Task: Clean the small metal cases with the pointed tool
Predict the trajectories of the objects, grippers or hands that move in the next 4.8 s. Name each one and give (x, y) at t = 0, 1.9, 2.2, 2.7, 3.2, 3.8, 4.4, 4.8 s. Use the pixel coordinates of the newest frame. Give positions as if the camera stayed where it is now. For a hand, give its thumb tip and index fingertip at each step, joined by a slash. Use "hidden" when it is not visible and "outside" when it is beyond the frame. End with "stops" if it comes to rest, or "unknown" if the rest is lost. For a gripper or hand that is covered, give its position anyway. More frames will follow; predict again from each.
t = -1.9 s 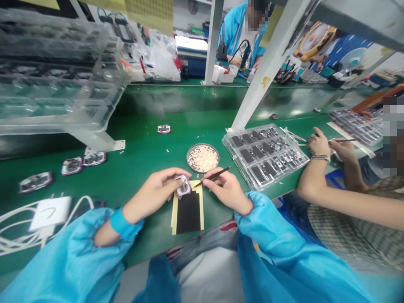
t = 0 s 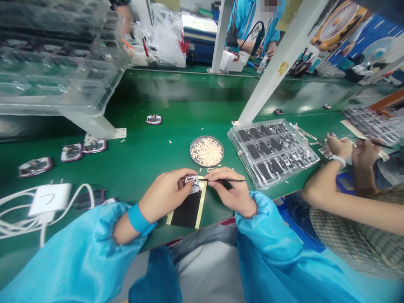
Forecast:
black pointed tweezers: (222, 180) (287, 132) (278, 136) (219, 172) (218, 170) stops
small purple metal case: (192, 183) (199, 187) (200, 183) (200, 177) (202, 177) (201, 176) stops
small circuit board: hidden hidden (268, 143) (208, 170) (202, 174) (198, 174) hidden hidden
left hand: (192, 182)/(198, 176) (199, 175)/(196, 173) (193, 171)/(198, 169) (198, 182)/(199, 164) (200, 183)/(200, 166) (193, 173)/(198, 164) (195, 178)/(194, 172) (194, 178)/(197, 172)
right hand: (210, 183)/(208, 181) (285, 142)/(290, 138) (268, 138)/(270, 139) (204, 181)/(208, 187) (204, 176)/(210, 185) (198, 177)/(204, 169) (198, 175)/(200, 171) (200, 177)/(201, 166)

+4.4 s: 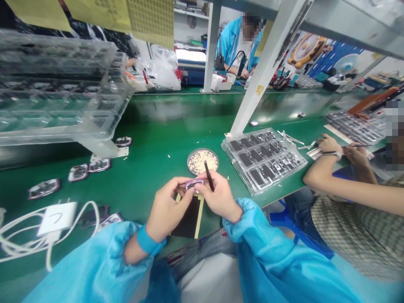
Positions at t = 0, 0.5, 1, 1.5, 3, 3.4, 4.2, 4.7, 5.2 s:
black pointed tweezers: (209, 177) (211, 176) (205, 184) (210, 164) (228, 182) (227, 181) (223, 186) (234, 170) (215, 174)
small purple metal case: (194, 183) (195, 184) (188, 185) (183, 176) (129, 142) stops
small purple metal case: (112, 221) (112, 221) (112, 221) (112, 221) (112, 221) (110, 223) (108, 229) (171, 189) (182, 187)
small purple metal case: (100, 165) (100, 165) (100, 165) (100, 165) (141, 163) (188, 130) (175, 122) stops
left hand: (193, 188)/(192, 183) (192, 188)/(195, 182) (191, 188)/(194, 182) (183, 175)/(185, 167) (147, 167)/(138, 164) (190, 133)/(186, 125) (115, 234)/(113, 214) (181, 195)/(180, 180) (185, 176)/(189, 178)
right hand: (196, 185)/(197, 181) (197, 186)/(198, 176) (198, 188)/(195, 183) (205, 169)/(204, 169) (220, 183)/(220, 187) (218, 180)/(218, 185) (216, 188)/(217, 191) (228, 174)/(226, 181) (207, 182)/(207, 185)

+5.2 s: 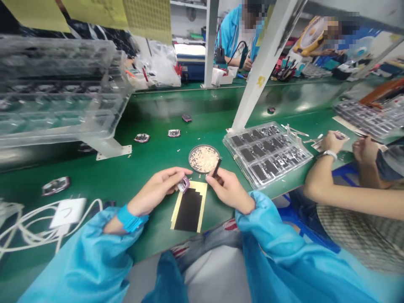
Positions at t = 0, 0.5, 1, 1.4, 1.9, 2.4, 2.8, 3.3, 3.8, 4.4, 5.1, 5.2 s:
black pointed tweezers: (216, 170) (207, 174) (208, 177) (206, 181) (206, 180) (224, 179) (290, 120) (269, 125) (199, 166) (199, 166) (201, 163) (199, 167)
small purple metal case: (183, 183) (182, 190) (183, 190) (184, 190) (184, 189) (185, 187) (185, 188) (183, 188) (187, 195) (185, 191) (178, 173) (180, 179)
left hand: (186, 172)/(190, 174) (187, 186)/(190, 182) (185, 188)/(191, 181) (185, 188)/(190, 180) (182, 191)/(190, 180) (189, 187)/(191, 176) (197, 186)/(191, 181) (194, 184)/(191, 183) (195, 179)/(195, 180) (187, 171)/(191, 187) (179, 169)/(179, 165) (177, 168)/(179, 166)
right hand: (208, 178)/(208, 181) (197, 180)/(199, 179) (197, 182)/(198, 180) (194, 186)/(195, 184) (195, 186)/(196, 184) (217, 183)/(216, 186) (276, 127)/(275, 131) (267, 133)/(270, 127) (193, 171)/(188, 168) (190, 169)/(188, 168) (190, 171)/(193, 174) (188, 178)/(192, 180)

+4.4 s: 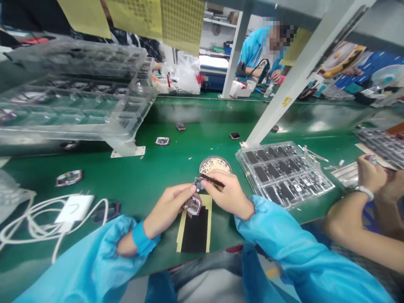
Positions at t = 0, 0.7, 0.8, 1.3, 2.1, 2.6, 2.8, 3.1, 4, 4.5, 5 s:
black pointed tweezers: (211, 180) (215, 178) (211, 182) (210, 180) (213, 177) (214, 175) (215, 176) (210, 178) (208, 186) (208, 185) (235, 172)
small purple metal case: (193, 205) (189, 183) (191, 190) (194, 183) (195, 182) (197, 185) (198, 184) (198, 184) (193, 184) (192, 185) (188, 131)
left hand: (199, 185)/(200, 203) (191, 181)/(191, 176) (189, 179)/(190, 176) (189, 184)/(194, 174) (196, 190)/(194, 174) (193, 184)/(197, 175) (199, 188)/(198, 176) (197, 190)/(198, 178) (193, 189)/(199, 179) (193, 188)/(197, 178) (195, 133)/(188, 125)
right hand: (203, 183)/(200, 181) (202, 185)/(205, 188) (199, 192)/(203, 194) (197, 189)/(202, 190) (199, 186)/(205, 186) (197, 188)/(200, 179) (197, 186)/(201, 179) (193, 189)/(197, 187) (200, 189)/(199, 184) (202, 188)/(201, 185) (230, 173)/(230, 180)

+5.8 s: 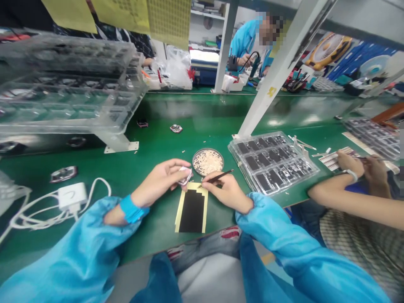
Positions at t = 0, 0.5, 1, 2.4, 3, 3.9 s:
black pointed tweezers: (216, 178) (213, 178) (214, 178) (228, 181) (221, 188) (217, 191)
small purple metal case: (185, 176) (186, 188) (186, 186) (190, 193) stops
left hand: (192, 166)/(193, 165) (192, 184)/(192, 182) (192, 187)/(192, 179) (195, 191)/(198, 187) (192, 192)/(202, 188) (192, 192)/(203, 184)
right hand: (203, 184)/(203, 183) (201, 186)/(201, 185) (202, 186)/(202, 185) (214, 186)/(213, 184) (207, 193)/(205, 189) (202, 194)/(199, 193)

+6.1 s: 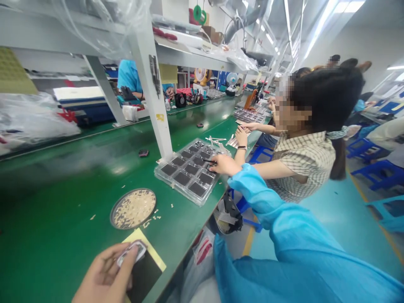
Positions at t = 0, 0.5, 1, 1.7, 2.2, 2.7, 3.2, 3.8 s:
black pointed tweezers: (211, 162) (180, 170) (104, 224) (108, 237) (103, 232) (105, 229) (108, 226) (111, 225)
small purple metal case: (131, 253) (113, 266) (88, 284) (79, 261) (79, 256) (83, 253) (86, 252) (89, 253)
small circuit board: hidden (175, 182) (78, 252) (78, 256) (81, 253) (84, 252) (87, 251) (89, 253)
right hand: (211, 169)/(212, 166) (179, 183)/(180, 176) (78, 253)/(86, 246) (83, 260)/(107, 253) (82, 254)/(109, 251) (84, 253)/(110, 248) (85, 251)/(109, 246) (85, 262)/(95, 241)

